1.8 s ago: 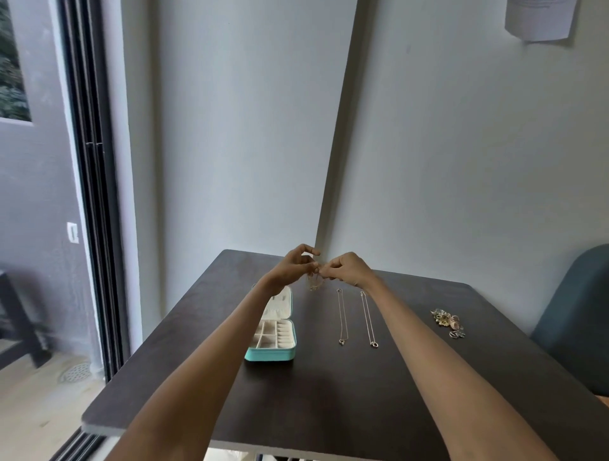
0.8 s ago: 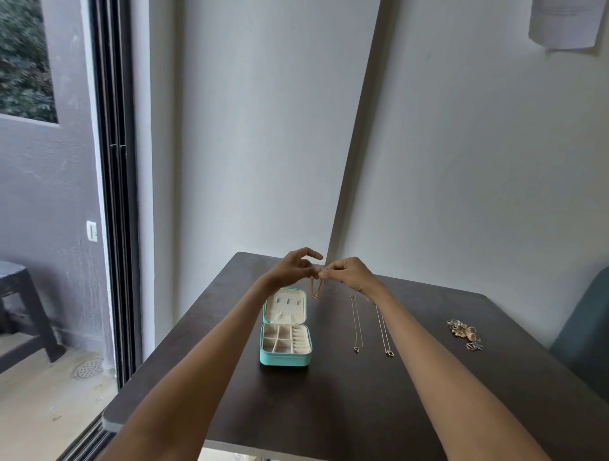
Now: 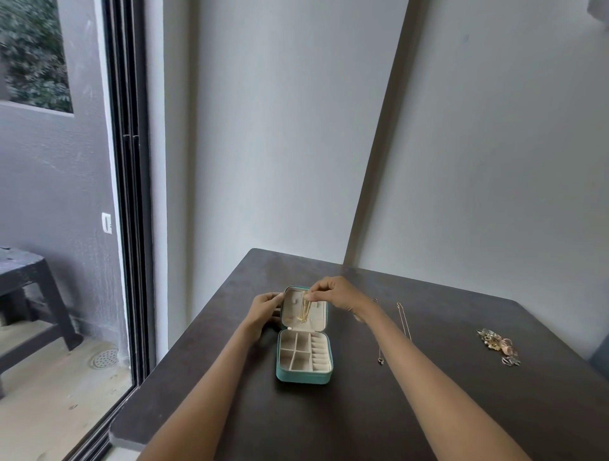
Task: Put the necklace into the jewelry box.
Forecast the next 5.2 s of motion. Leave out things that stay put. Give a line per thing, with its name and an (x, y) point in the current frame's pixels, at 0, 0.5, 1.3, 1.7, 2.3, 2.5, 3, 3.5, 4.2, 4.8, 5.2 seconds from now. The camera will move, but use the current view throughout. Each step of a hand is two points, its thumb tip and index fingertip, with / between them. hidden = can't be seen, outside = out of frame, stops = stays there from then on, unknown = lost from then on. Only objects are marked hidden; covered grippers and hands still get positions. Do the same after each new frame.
gold chain necklace: (305, 308) (292, 311) (295, 307) (296, 311) (296, 313) (297, 311) (294, 313) (296, 315) stops
left hand: (285, 297)/(291, 303) (283, 298)/(287, 296) (285, 298)/(289, 293) (287, 300)/(290, 294) (286, 299)/(289, 291) (286, 300)/(289, 291) (286, 300)/(289, 292) (286, 300)/(289, 292) (286, 300)/(289, 293) (280, 296)/(288, 299) (273, 275)/(288, 283)
right hand: (306, 299)/(307, 299) (290, 294)/(293, 299) (307, 318)/(304, 308) (312, 327)/(305, 319) (309, 329)/(296, 319) (308, 337)/(294, 331) (310, 344)/(295, 336) (311, 338)/(294, 326) (313, 340)/(300, 335) (334, 328)/(328, 311) (343, 316)/(337, 305)

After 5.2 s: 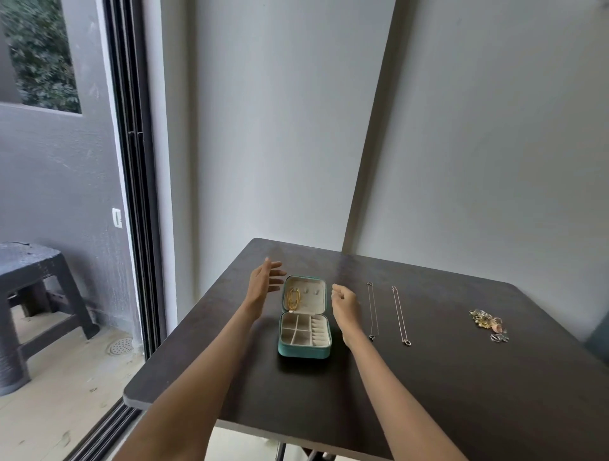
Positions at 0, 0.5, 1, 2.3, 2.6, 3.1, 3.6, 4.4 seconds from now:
thin necklace with ring pendant: (401, 317) (401, 317) (401, 317) (431, 323) (413, 324) (409, 313) (406, 301) (395, 286)
left hand: (269, 260)/(284, 267) (372, 269)/(378, 272) (382, 277)/(391, 276) (410, 265)/(415, 272) (411, 269)/(416, 289) (387, 257)/(396, 263) (410, 289)/(409, 308) (378, 261)/(407, 273)
right hand: (336, 296)/(331, 287) (410, 301)/(406, 308) (397, 287)/(403, 293) (408, 280)/(414, 296) (418, 264)/(423, 279) (397, 291)/(394, 303) (412, 280)/(416, 292) (413, 295)/(414, 293)

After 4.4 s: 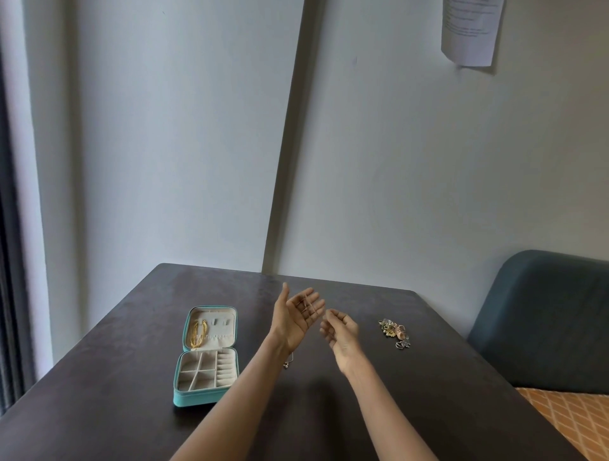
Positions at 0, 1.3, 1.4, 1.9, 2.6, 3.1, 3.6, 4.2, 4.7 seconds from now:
teal jewelry box: (207, 356) (207, 356) (207, 356) (221, 355) (214, 358) stops
thin necklace with ring pendant: (307, 308) (306, 309) (301, 312) (247, 312) (216, 335) stops
left hand: (290, 283)/(318, 293) (291, 297)/(293, 297) (275, 298)/(280, 295) (193, 306)/(179, 305) (191, 315)/(192, 317) (191, 317)/(195, 314) stops
right hand: (325, 314)/(326, 313) (307, 296)/(303, 301) (302, 296)/(299, 300) (238, 301)/(235, 306) (213, 316)/(212, 321) (216, 306)/(215, 312) (226, 337)/(219, 326) (220, 318)/(216, 315) (229, 319)/(223, 315)

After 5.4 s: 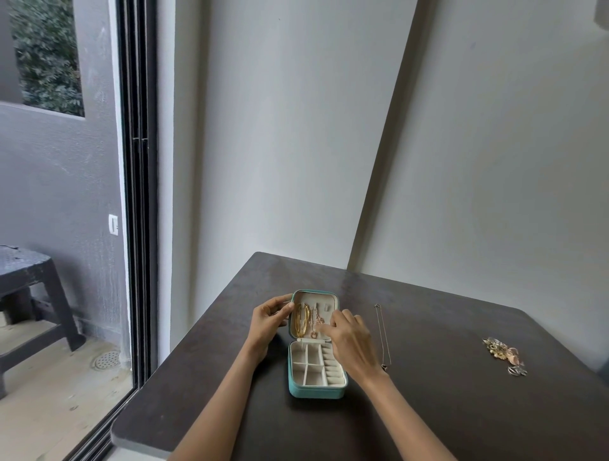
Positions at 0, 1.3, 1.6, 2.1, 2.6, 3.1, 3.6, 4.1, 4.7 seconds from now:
thin necklace with dark pendant: (383, 337) (383, 337) (383, 337) (383, 337) (383, 337) (383, 337) (382, 341) (387, 333) (420, 298)
left hand: (292, 306)/(296, 298) (292, 307)/(296, 299) (292, 307)/(296, 300) (291, 307)/(295, 303) (271, 292)/(281, 298) (354, 282)/(359, 282) (364, 288)/(371, 285) (386, 279)/(392, 281) (414, 268)/(414, 282)
right hand: (334, 343)/(317, 332) (328, 349)/(315, 342) (326, 346)/(314, 338) (338, 342)/(327, 326) (341, 330)/(333, 322) (387, 319)/(379, 317) (384, 303)/(389, 306) (394, 289)/(391, 293) (441, 287)/(457, 298)

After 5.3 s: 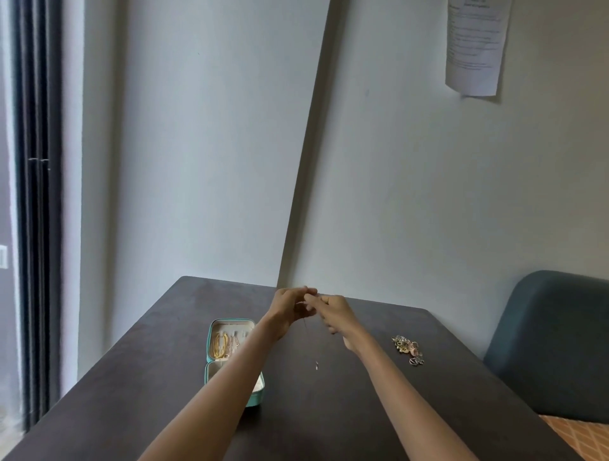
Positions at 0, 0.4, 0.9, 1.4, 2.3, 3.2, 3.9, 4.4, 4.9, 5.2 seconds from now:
thin necklace with dark pendant: (313, 321) (309, 320) (311, 343) (318, 327) (310, 318) (291, 308) (248, 334) (242, 341) stops
left hand: (309, 294)/(320, 300) (315, 290)/(316, 306) (310, 302)/(318, 307) (321, 316)/(323, 333) (283, 296)/(313, 300) (254, 294)/(278, 299) (215, 330)/(209, 330) (215, 330)/(216, 324) (215, 330)/(216, 321) (214, 329)/(216, 318)
right hand: (308, 294)/(312, 312) (327, 292)/(335, 310) (302, 325)/(302, 336) (325, 314)/(325, 317) (319, 320)/(318, 320) (292, 291)/(287, 297) (252, 319)/(248, 324) (246, 327)/(245, 337) (252, 335)/(251, 334) (262, 337)/(258, 337)

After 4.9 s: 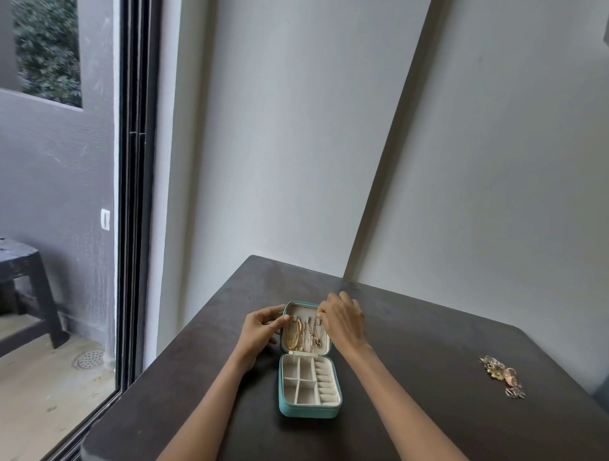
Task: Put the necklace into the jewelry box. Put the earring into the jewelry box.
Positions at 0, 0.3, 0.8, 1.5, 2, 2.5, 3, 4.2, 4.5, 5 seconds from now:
teal jewelry box: (308, 362) (309, 361) (309, 358) (309, 358) (308, 358) (309, 361) (343, 367) stops
thin necklace with dark pendant: (317, 332) (318, 332) (318, 331) (319, 332) (318, 333) (355, 345) stops
left hand: (288, 318)/(289, 309) (287, 317)/(289, 306) (286, 317)/(287, 302) (286, 318)/(288, 303) (285, 318)/(286, 306) (274, 305)/(289, 316) (310, 304)/(320, 316) (471, 375)/(475, 372) (486, 383)/(490, 374) (482, 370)/(493, 366)
right hand: (324, 329)/(323, 328) (334, 333)/(331, 333) (339, 352)/(323, 337) (345, 355)/(323, 341) (341, 356)/(321, 346) (329, 350)/(319, 346) (364, 357)/(367, 346) (478, 373)/(475, 372) (534, 394)/(528, 387) (517, 379)/(511, 376)

